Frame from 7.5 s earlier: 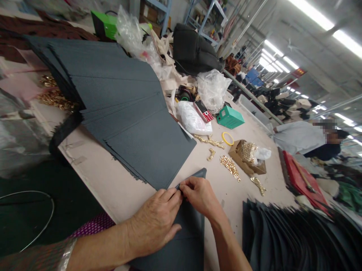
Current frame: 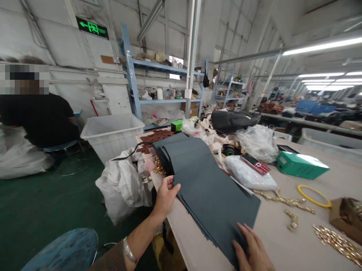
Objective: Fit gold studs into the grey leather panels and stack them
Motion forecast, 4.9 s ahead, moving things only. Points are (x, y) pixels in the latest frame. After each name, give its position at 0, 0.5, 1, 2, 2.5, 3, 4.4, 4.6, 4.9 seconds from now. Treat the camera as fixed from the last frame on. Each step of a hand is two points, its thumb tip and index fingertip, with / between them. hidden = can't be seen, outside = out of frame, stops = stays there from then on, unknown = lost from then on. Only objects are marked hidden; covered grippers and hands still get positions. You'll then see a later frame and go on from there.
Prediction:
stack of grey leather panels: (208, 192) (208, 187) (206, 185) (197, 173) (194, 169) (198, 169) (196, 164) stops
left hand: (179, 184)/(173, 178) (186, 193)/(183, 191) (189, 197)/(187, 190) (175, 170)/(175, 168) (177, 165)/(168, 157) (181, 169)/(169, 159) unknown
right hand: (239, 242)/(238, 226) (237, 239)/(238, 226) (234, 239)/(235, 227) (208, 198)/(207, 191) unknown

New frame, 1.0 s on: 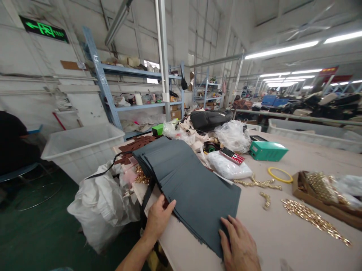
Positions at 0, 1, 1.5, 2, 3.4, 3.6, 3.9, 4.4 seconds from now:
stack of grey leather panels: (191, 184) (182, 174) (179, 171) (183, 170) (179, 166) (180, 166) (181, 167) (186, 169)
left hand: (174, 200)/(173, 194) (158, 176)/(158, 174) (160, 170)/(151, 163) (165, 174)/(152, 165) unknown
right hand: (221, 231)/(221, 219) (195, 197)/(195, 190) unknown

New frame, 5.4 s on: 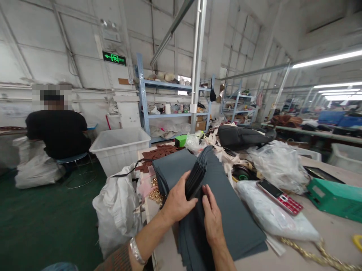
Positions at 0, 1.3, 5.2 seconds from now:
stack of grey leather panels: (218, 207) (194, 221) (228, 260)
left hand: (195, 198)/(190, 172) (202, 197)/(211, 161) (194, 220)/(189, 204)
right hand: (205, 196)/(205, 186) (217, 202)/(241, 178) outside

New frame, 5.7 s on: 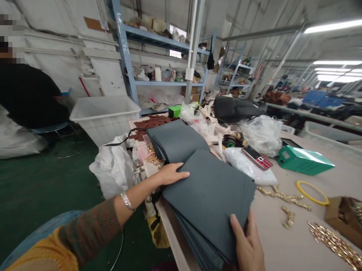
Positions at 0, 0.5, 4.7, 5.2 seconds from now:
stack of grey leather panels: (210, 199) (206, 200) (203, 187) (203, 187)
right hand: (232, 210)/(247, 209) (229, 230)/(238, 224) unknown

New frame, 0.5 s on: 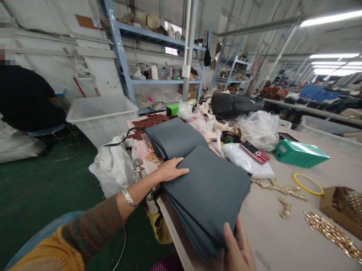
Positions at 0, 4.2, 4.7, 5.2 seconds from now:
stack of grey leather panels: (206, 196) (204, 184) stops

